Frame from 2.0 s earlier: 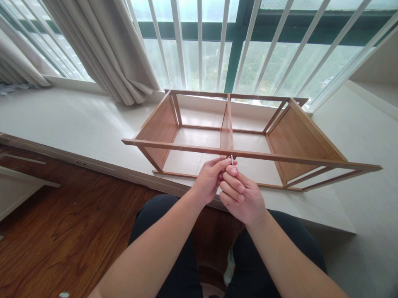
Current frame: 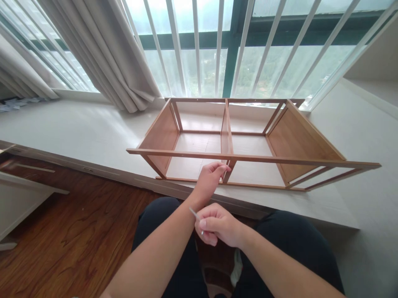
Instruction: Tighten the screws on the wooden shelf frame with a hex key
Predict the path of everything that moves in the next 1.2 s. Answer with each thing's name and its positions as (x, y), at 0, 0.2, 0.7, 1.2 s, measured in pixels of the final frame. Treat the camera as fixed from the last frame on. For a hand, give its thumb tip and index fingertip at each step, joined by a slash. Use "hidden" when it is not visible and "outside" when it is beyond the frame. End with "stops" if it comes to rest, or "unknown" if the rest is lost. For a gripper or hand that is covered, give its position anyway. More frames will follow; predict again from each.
small metal hex key: (196, 217) (187, 258) (193, 263) (208, 260)
left hand: (225, 165)/(229, 170) (220, 173)/(222, 168) (228, 172)/(225, 174) (228, 171)/(226, 172)
right hand: (198, 228)/(207, 239) (197, 271)/(205, 272) (203, 270)/(211, 267) (220, 268)/(224, 269)

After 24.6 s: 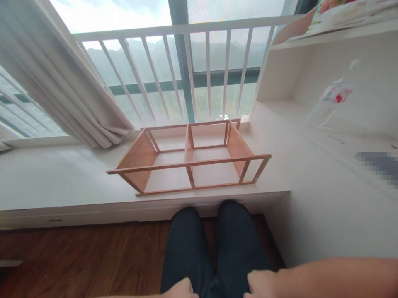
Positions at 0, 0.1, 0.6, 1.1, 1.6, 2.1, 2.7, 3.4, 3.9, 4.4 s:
right hand: (246, 296)/(249, 288) outside (249, 297)/outside stops

